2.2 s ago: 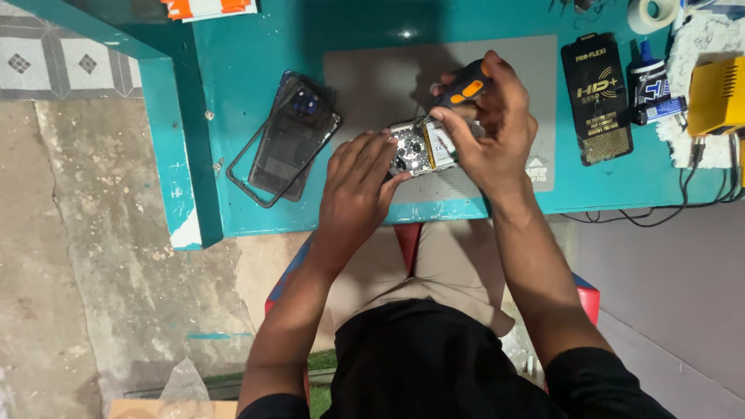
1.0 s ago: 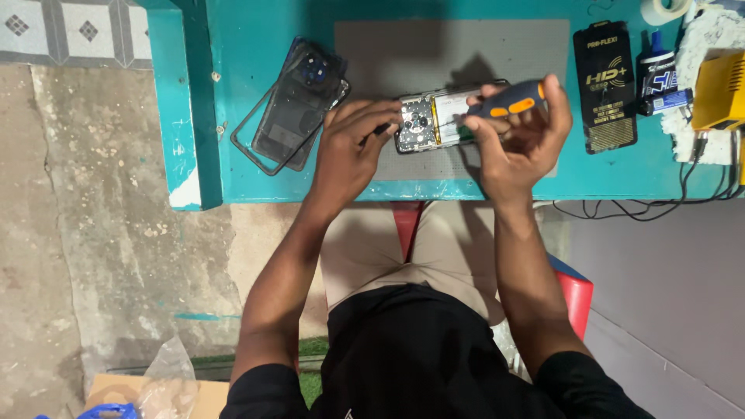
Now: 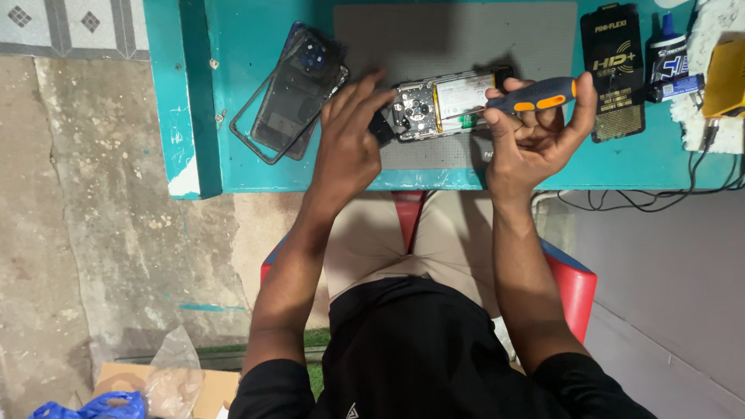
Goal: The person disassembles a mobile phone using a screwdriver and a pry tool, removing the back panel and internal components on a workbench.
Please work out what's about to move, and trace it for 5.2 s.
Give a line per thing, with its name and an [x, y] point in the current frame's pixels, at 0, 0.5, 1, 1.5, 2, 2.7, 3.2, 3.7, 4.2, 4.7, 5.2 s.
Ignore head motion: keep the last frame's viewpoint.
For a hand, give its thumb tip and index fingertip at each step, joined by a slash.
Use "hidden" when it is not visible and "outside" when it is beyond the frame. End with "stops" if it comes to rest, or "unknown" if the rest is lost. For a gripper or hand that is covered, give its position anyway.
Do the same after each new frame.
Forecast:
dark blue and orange screwdriver: [519, 100] [552, 108] [531, 77] [520, 27] [438, 109] [392, 124] [391, 120] [396, 115] [398, 113] [401, 111] [393, 122]
opened phone with exposed battery: [449, 106] [449, 105] [448, 110] [435, 97] stops
left hand: [361, 133]/[387, 95] [441, 122]/[438, 92] [412, 160]/[374, 61] [412, 162]/[359, 78] [409, 156]/[352, 77] stops
right hand: [487, 107]/[583, 81] [521, 110]/[623, 108] [501, 88]/[598, 54] [488, 54]/outside [420, 125]/[475, 85] [398, 130]/[390, 101] [405, 123]/[386, 102] [387, 136]/[397, 96] [392, 126]/[403, 87] [399, 129]/[403, 85] [389, 148]/[393, 110]

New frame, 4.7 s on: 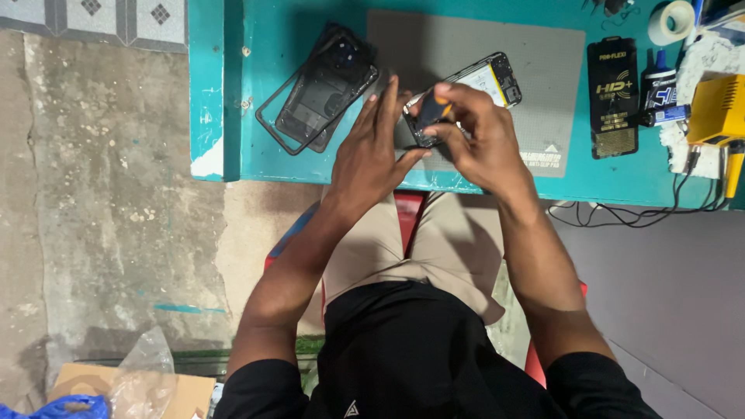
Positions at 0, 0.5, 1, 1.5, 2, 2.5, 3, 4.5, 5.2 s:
right hand: [428, 129]/[441, 87] [420, 144]/[438, 104] [418, 132]/[454, 83] [422, 134]/[452, 88] [429, 133]/[440, 87] [418, 136]/[446, 86] [424, 127]/[448, 78] [427, 144]/[454, 96] [428, 144]/[456, 97]

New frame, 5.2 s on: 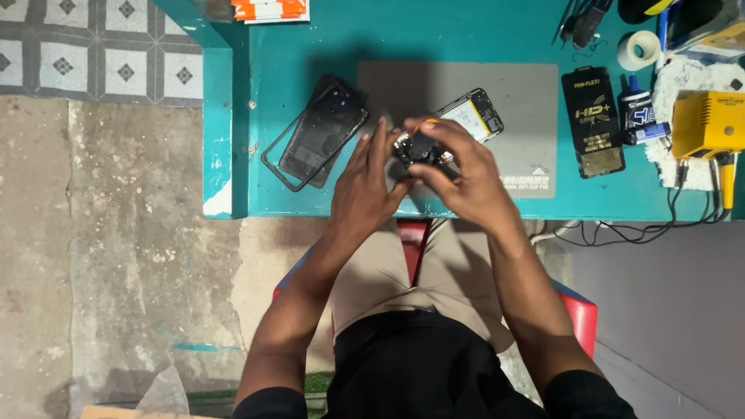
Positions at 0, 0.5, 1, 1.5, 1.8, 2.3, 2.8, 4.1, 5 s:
right hand: [411, 171]/[426, 128] [411, 165]/[437, 122] [417, 167]/[419, 126] [411, 167]/[420, 125] [413, 167]/[416, 125] [408, 166]/[419, 123] [409, 167]/[418, 123] [403, 159]/[421, 119] [408, 157]/[421, 116]

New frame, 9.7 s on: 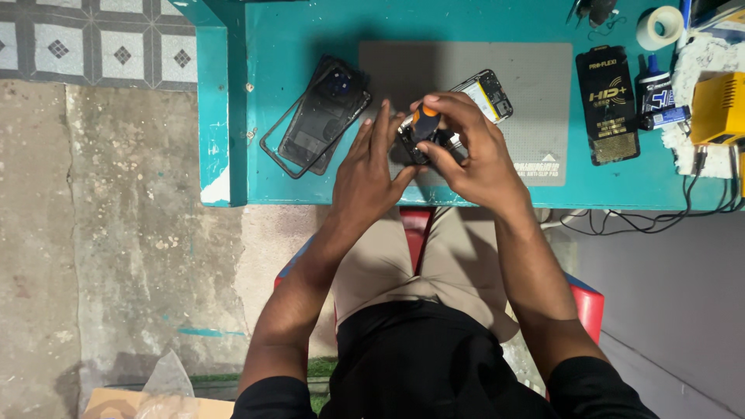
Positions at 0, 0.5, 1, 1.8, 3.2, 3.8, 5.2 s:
dark blue and orange screwdriver: [425, 123] [425, 126] [426, 123] [547, 90] [540, 92] stops
opened phone with exposed battery: [455, 116] [455, 117] [456, 117] [449, 119] [462, 101] [466, 110] [488, 94]
left hand: [422, 171]/[381, 102] [417, 170]/[383, 102] [423, 172]/[382, 102] [415, 168]/[385, 106] [387, 132]/[385, 84] [381, 121]/[378, 86] [395, 132]/[391, 129]
right hand: [420, 147]/[428, 99] [406, 151]/[428, 101] [414, 148]/[433, 96] [528, 115]/[557, 68] [516, 104]/[522, 92] [524, 105]/[528, 102] [527, 97]/[547, 94]

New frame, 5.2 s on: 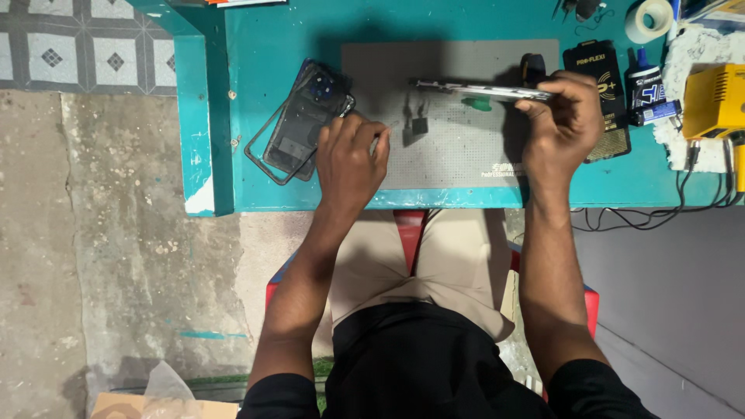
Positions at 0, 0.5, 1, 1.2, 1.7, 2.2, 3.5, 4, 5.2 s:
opened phone with exposed battery: [481, 91] [481, 86] [452, 158] [441, 159] [436, 159] stops
small silver metal bracket: [383, 129] [381, 114] [372, 107] [376, 114] [369, 111] hidden [305, 122] hidden hidden
left hand: [387, 132]/[383, 130] [375, 123]/[368, 124] [365, 119]/[361, 115] [374, 123]/[368, 115] [362, 119]/[360, 107] [282, 126]/[287, 114] [392, 117]/[387, 115] [346, 107]/[338, 104] [302, 139]/[301, 126]
right hand: [521, 93]/[541, 89] [519, 91]/[538, 85] [494, 154]/[504, 126] [481, 156]/[488, 126] [470, 143]/[485, 120] [433, 122]/[433, 97] [425, 111]/[426, 105] [416, 105]/[420, 100] [421, 196]/[410, 119]

